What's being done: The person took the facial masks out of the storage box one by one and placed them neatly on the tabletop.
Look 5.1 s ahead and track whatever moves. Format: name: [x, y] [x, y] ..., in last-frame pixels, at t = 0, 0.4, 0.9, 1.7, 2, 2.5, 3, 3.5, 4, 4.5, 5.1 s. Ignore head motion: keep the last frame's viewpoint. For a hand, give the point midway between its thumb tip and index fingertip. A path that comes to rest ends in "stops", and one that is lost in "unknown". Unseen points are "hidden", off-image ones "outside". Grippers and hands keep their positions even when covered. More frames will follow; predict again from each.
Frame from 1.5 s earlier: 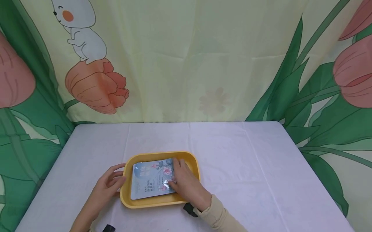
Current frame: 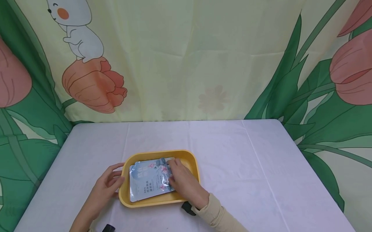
blue mask packet with pink flowers: [152, 180] [152, 180] [153, 181] [155, 180] [157, 178] [163, 170] [168, 161] [175, 153] [181, 148] [187, 144] [193, 140]
right hand: [169, 172] [169, 172] [171, 170] [173, 167] [175, 166] [181, 160] [186, 153] [193, 146] [200, 141] [206, 138] [212, 135]

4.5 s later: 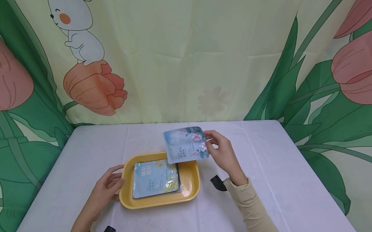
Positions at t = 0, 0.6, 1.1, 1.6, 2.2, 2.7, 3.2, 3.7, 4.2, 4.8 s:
blue mask packet with pink flowers: [187, 144] [193, 140] [197, 137] [200, 134] [200, 135] [200, 137] [200, 138] [201, 140] stops
right hand: [206, 138] [212, 135] [216, 133] [219, 131] [218, 132] [217, 134] [219, 136] stops

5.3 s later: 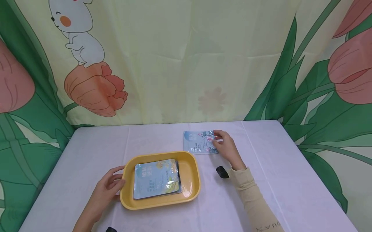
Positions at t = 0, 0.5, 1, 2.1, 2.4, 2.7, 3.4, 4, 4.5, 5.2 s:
right hand: [215, 137] [211, 137] [205, 140] [191, 152] [188, 156] [184, 159] [179, 165] [175, 170] [173, 171] [173, 178]

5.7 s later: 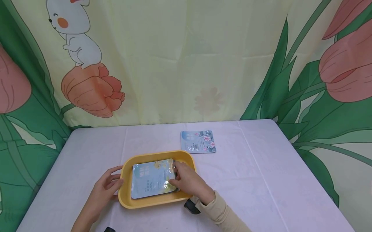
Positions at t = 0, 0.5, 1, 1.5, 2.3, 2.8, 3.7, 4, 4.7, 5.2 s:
blue mask packet with yellow flowers: [153, 179] [151, 180] [150, 181] [150, 181] [150, 181] [152, 176] [160, 167] [163, 165] [173, 156] [183, 148]
right hand: [172, 177] [170, 176] [170, 178] [169, 177] [167, 171] [168, 166] [176, 158] [179, 156] [189, 148] [199, 141]

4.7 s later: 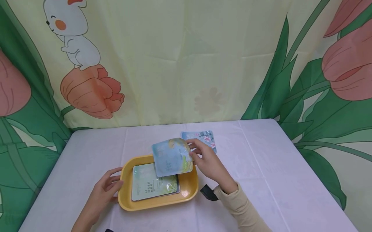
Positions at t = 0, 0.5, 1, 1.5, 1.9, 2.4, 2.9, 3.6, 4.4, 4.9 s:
blue mask packet with yellow flowers: [173, 157] [182, 149] [192, 142] [201, 137] [211, 134] [217, 133] [221, 134] [225, 137] [229, 138] [231, 139]
right hand: [188, 149] [199, 142] [210, 135] [219, 131] [229, 128] [236, 127] [239, 128] [243, 129] [247, 130] [251, 131]

